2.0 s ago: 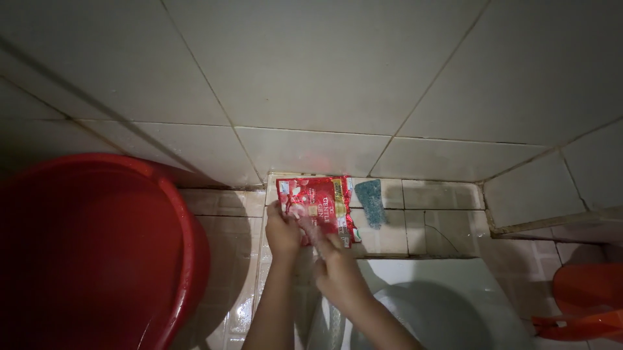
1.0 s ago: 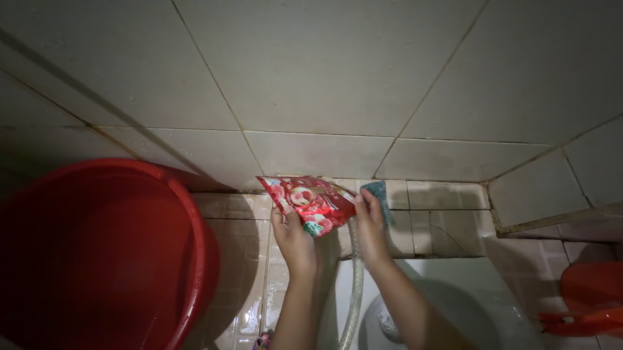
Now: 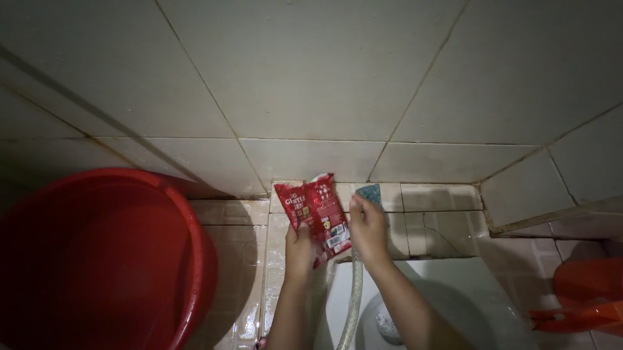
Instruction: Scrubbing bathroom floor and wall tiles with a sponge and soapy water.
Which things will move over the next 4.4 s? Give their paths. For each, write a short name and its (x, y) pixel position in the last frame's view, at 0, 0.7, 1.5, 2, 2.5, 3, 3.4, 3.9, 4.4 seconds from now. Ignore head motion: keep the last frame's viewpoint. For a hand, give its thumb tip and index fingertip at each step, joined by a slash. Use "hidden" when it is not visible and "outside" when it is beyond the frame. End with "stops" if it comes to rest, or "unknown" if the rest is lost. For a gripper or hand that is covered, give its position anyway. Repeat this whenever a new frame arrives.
red detergent pouch: (313, 216) (323, 215) (346, 197) (467, 197) (507, 210) stops
blue-green scouring sponge: (370, 197) (370, 197) (370, 197) (370, 197) (370, 197) (370, 197) (374, 205) (365, 210) (358, 207)
translucent water hose: (356, 277) (334, 295) (351, 255) (351, 255) (351, 255) (351, 255) (366, 242) (336, 242) (322, 241)
left hand: (304, 223)/(312, 217) (312, 223)/(318, 224) (330, 212)/(339, 203) (396, 216)/(387, 192) (451, 244)/(454, 226) (408, 242)/(406, 220) (365, 247)/(355, 230) (342, 254)/(330, 244) (324, 257)/(311, 243)
right hand: (351, 202)/(351, 195) (322, 224)/(319, 232) (351, 215)/(372, 183) (470, 226)/(485, 216) (498, 230)/(514, 233) (433, 243)/(448, 229) (369, 234)/(363, 212) (357, 223)/(362, 212) (353, 218)/(354, 212)

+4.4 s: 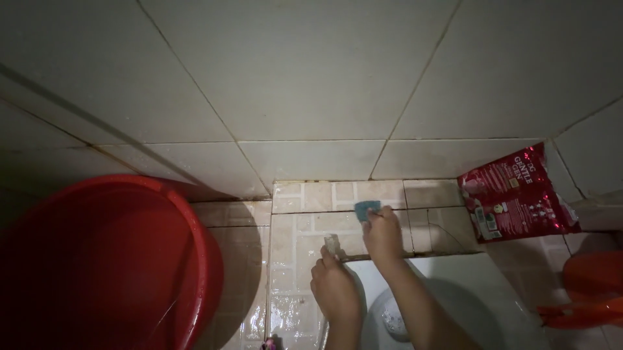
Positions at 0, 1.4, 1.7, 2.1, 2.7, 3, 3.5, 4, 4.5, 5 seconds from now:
blue-green scouring sponge: (367, 210) outside outside outside outside outside (534, 248) (396, 205) (345, 214) (333, 222)
translucent water hose: (333, 245) (340, 258) (340, 258) (340, 258) (340, 258) (340, 258) (340, 258) (337, 248) (326, 254) (328, 253)
left hand: (336, 261)/(323, 248) outside outside outside outside outside (505, 232)/(526, 237) (356, 267)/(334, 240) (351, 270)/(321, 250) (343, 266)/(320, 250)
right hand: (363, 221)/(364, 215) outside outside outside outside outside (550, 241)/(529, 232) (393, 218)/(396, 198) (362, 238)/(349, 226) (358, 236)/(340, 224)

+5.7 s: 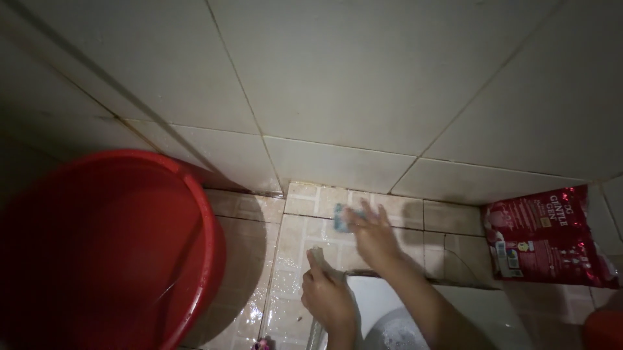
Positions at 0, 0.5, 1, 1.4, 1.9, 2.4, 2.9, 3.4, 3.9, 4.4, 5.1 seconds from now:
blue-green scouring sponge: (344, 218) (310, 207) (317, 197) (356, 201) (307, 197) (304, 197) (318, 206) (292, 243) (284, 272) (289, 271) (289, 263)
translucent water hose: (318, 257) (318, 252) (323, 251) (323, 250) (323, 256) (324, 257) (327, 256) (308, 278) (301, 292) stops
left hand: (330, 272)/(308, 254) (332, 269)/(308, 248) (335, 268)/(312, 247) (336, 270)/(312, 247) (334, 269)/(312, 249) (333, 268)/(313, 251) (335, 275)/(312, 254) (316, 295)/(292, 278) (307, 308)/(282, 294) (302, 306)/(284, 297) (301, 305)/(285, 298)
right hand: (360, 239)/(341, 221) (321, 214)/(318, 207) (323, 203)/(323, 197) (357, 210)/(353, 199) (313, 206)/(313, 196) (312, 208)/(309, 197) (330, 225)/(320, 206) (307, 254)/(289, 236) (300, 283)/(284, 266) (305, 287)/(287, 265) (304, 279)/(287, 262)

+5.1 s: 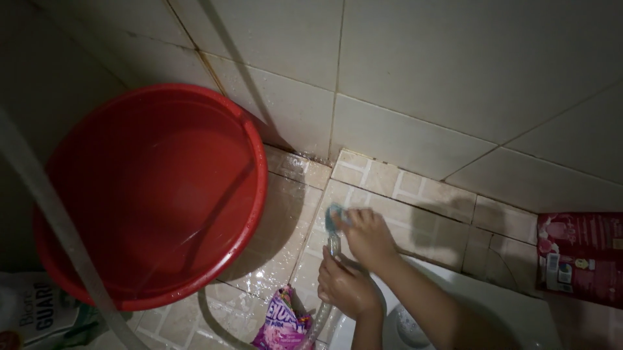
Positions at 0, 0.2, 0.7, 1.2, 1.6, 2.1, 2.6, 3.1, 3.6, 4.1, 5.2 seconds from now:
blue-green scouring sponge: (335, 217) (338, 200) (339, 190) (334, 195) (326, 234) (318, 236) (317, 215) (315, 208) (325, 178) (319, 189) (350, 160)
translucent water hose: (335, 247) (335, 246) (336, 248) (335, 246) (334, 253) (327, 253) (323, 250) (321, 245) (324, 243) (326, 239) (336, 219)
left hand: (341, 257)/(326, 248) (341, 258)/(327, 249) (342, 259)/(327, 250) (342, 260)/(327, 250) (340, 261)/(326, 252) (335, 261)/(321, 254) (328, 259)/(317, 254) (325, 255)/(314, 248) (330, 252)/(320, 243) (331, 248)/(323, 239) (342, 229)/(333, 218)
right hand: (347, 234)/(333, 215) (353, 221)/(335, 202) (353, 208)/(336, 189) (346, 211)/(327, 197) (341, 249)/(321, 233) (333, 248)/(313, 234) (330, 225)/(318, 213) (327, 215)/(320, 203) (335, 185)/(329, 175) (329, 200)/(320, 187) (359, 174)/(356, 157)

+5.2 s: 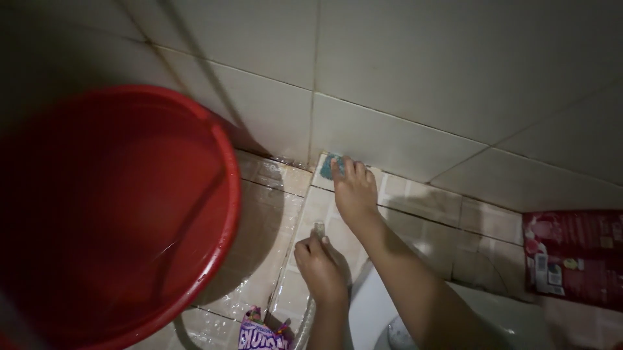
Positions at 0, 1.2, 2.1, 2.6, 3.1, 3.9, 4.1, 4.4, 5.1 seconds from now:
blue-green scouring sponge: (332, 166) (355, 235) (455, 218) (477, 215) (408, 193) (435, 155) (446, 149) (366, 117) (389, 125)
translucent water hose: (319, 230) (336, 231) (355, 225) (370, 222) (387, 216) (381, 165) (385, 162) (382, 150) (384, 146)
left hand: (326, 242)/(316, 230) (340, 239)/(331, 228) (359, 248)/(352, 227) (374, 228)/(362, 213) (392, 225)/(381, 210) (389, 169)/(377, 167) (393, 166)/(383, 165) (390, 153)/(383, 157) (392, 148)/(385, 160)
right hand: (342, 182)/(338, 163) (357, 240)/(359, 237) (451, 224)/(457, 218) (473, 227)/(477, 215) (410, 209)/(403, 187) (439, 181)/(420, 155) (457, 170)/(443, 146) (378, 158)/(365, 115) (406, 149)/(395, 126)

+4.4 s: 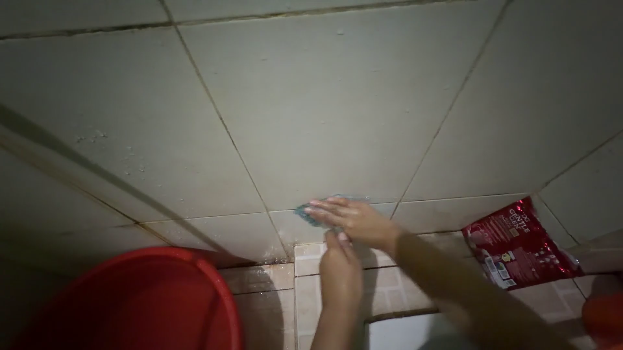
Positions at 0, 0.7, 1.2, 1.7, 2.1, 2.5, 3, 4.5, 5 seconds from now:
blue-green scouring sponge: (316, 211) (336, 208) (352, 201) (334, 199) (340, 201) (401, 194) (290, 202) (395, 215) (313, 216)
translucent water hose: (337, 232) (337, 229) (344, 224) (354, 205) (359, 201) (361, 201) (331, 204) (353, 225) (351, 229)
left hand: (342, 234)/(340, 236) (342, 230)/(343, 238) (350, 225)/(349, 234) (360, 204)/(361, 215) (366, 204)/(362, 206) (367, 200)/(367, 215) (337, 202)/(336, 201) (359, 223)/(358, 237) (345, 224)/(334, 216)
right hand: (338, 237)/(315, 210) (356, 221)/(340, 208) (372, 213)/(351, 200) (356, 211)/(330, 201) (354, 219)/(338, 199) (402, 216)/(398, 194) (318, 214)/(291, 198) (410, 223)/(385, 210) (340, 231)/(313, 219)

